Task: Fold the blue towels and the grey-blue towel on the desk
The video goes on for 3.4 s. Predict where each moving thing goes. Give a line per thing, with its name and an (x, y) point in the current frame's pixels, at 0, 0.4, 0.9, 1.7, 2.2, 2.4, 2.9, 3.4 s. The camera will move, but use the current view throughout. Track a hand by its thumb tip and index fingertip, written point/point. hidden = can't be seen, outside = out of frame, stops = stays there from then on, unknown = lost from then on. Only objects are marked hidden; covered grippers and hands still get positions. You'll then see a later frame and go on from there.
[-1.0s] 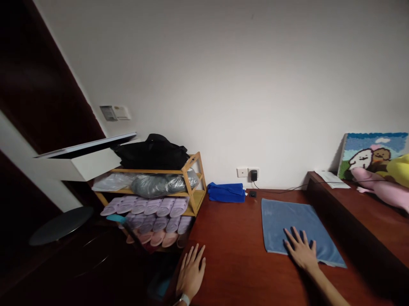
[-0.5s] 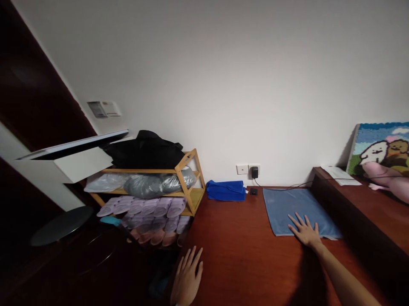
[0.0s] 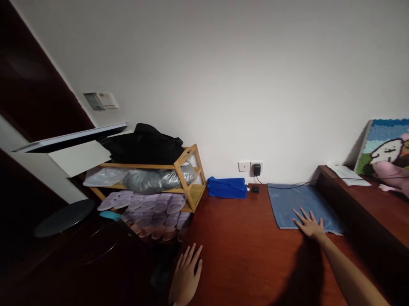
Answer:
blue towel: (227, 188) (227, 188) (225, 190) (225, 265) (224, 292) (223, 304) outside outside
left hand: (199, 261)/(202, 245) (198, 263)/(202, 246) (198, 265)/(201, 248) (199, 264)/(201, 249) (196, 266)/(201, 255) (207, 294)/(213, 278) outside unknown
right hand: (294, 219)/(294, 209) (274, 219)/(270, 210) (230, 207)/(233, 200) (241, 285)/(239, 286) unknown

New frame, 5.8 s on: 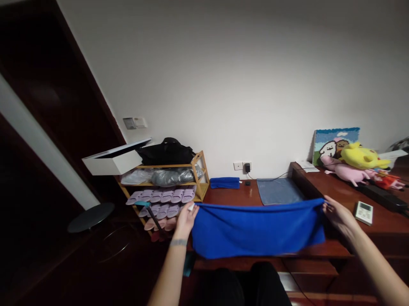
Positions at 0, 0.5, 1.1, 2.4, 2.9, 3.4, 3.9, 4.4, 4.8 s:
blue towel: (258, 229) (248, 206) (250, 230) stops
left hand: (192, 203)/(189, 204) (195, 224)/(193, 224) (200, 245)/(198, 245) (214, 213)/(213, 207) stops
right hand: (323, 202)/(324, 197) (316, 222)/(315, 218) (319, 245)/(313, 243) (288, 214)/(288, 208) (239, 214)/(241, 207) (291, 215)/(293, 209) (241, 213)/(242, 206) (292, 216)/(294, 211) (281, 212)/(283, 206)

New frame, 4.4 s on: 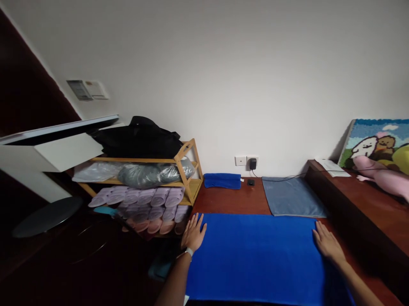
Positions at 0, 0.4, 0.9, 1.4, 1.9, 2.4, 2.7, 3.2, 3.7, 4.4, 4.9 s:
left hand: (205, 225)/(202, 215) (204, 225)/(202, 215) (205, 225)/(202, 215) (204, 224)/(203, 215) (205, 239)/(207, 233) (208, 260)/(210, 244) (208, 260)/(210, 244) (207, 260)/(209, 244) (206, 260)/(209, 243) (237, 252)/(236, 244) (351, 291)/(349, 295)
right hand: (312, 232)/(311, 223) (298, 229)/(299, 218) (260, 236)/(264, 223) (303, 235)/(308, 225) (221, 253)/(225, 237) (280, 260)/(284, 244) (325, 264)/(324, 247) (241, 245)/(243, 229) (292, 230)/(291, 220) (314, 227)/(309, 217) (316, 227)/(310, 218)

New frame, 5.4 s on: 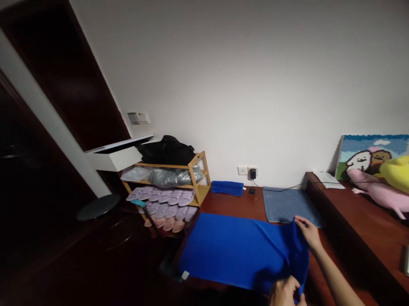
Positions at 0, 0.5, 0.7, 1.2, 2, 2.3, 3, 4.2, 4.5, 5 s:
blue towel: (246, 251) (233, 247) (222, 250) (219, 250) (202, 246) (221, 248) (244, 266) (243, 242) (241, 241) (239, 245)
left hand: (302, 298)/(301, 294) (207, 254)/(206, 265) (184, 258)/(185, 267) (174, 277)/(177, 276) (158, 246)/(164, 242) (173, 222)/(175, 220) (188, 228)/(193, 221) (241, 227)/(243, 221) (235, 226)/(235, 217) (229, 238)/(230, 227)
right hand: (296, 220)/(294, 218) (230, 199)/(227, 197) (210, 206)/(207, 207) (200, 218)/(197, 219) (231, 205)/(230, 203) (266, 210)/(263, 205) (312, 259)/(307, 248) (252, 241)/(256, 233) (248, 241)/(250, 230) (257, 245)/(263, 235)

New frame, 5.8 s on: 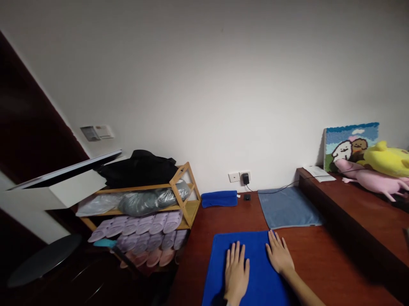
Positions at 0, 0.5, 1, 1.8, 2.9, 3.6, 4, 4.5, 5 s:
left hand: (245, 260)/(244, 244) (237, 245)/(234, 233) (225, 245)/(222, 234) (255, 247)/(251, 234) (254, 241)/(251, 229) (224, 246)/(219, 235) (250, 250)/(246, 236) (222, 264)/(216, 250) (220, 265)/(214, 251)
right hand: (266, 244)/(268, 232) (267, 245)/(269, 233) (267, 244)/(270, 233) (267, 243)/(269, 231) (260, 240)/(263, 229) (261, 245)/(265, 233) (263, 253)/(266, 239) (263, 252)/(266, 239) (266, 275)/(269, 258)

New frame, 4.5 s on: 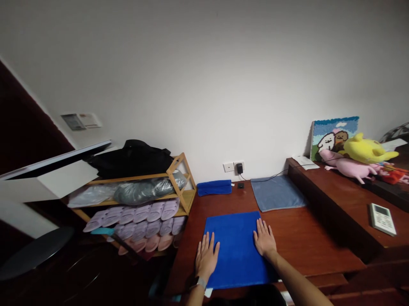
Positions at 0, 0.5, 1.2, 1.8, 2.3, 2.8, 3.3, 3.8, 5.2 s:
left hand: (219, 243)/(213, 232) (217, 243)/(211, 232) (230, 253)/(225, 239) (210, 255)/(207, 245) (216, 265)/(210, 250) (252, 258)/(249, 243) (210, 274)/(204, 258) (228, 250)/(223, 236) (238, 228)/(234, 218)
right hand: (255, 231)/(258, 220) (257, 249)/(260, 235) (257, 248)/(260, 234) (257, 256)/(259, 241) (262, 266)/(263, 249) (261, 264)/(261, 249) (261, 256)/(261, 241) (258, 244)/(259, 231) (253, 229)/(255, 218)

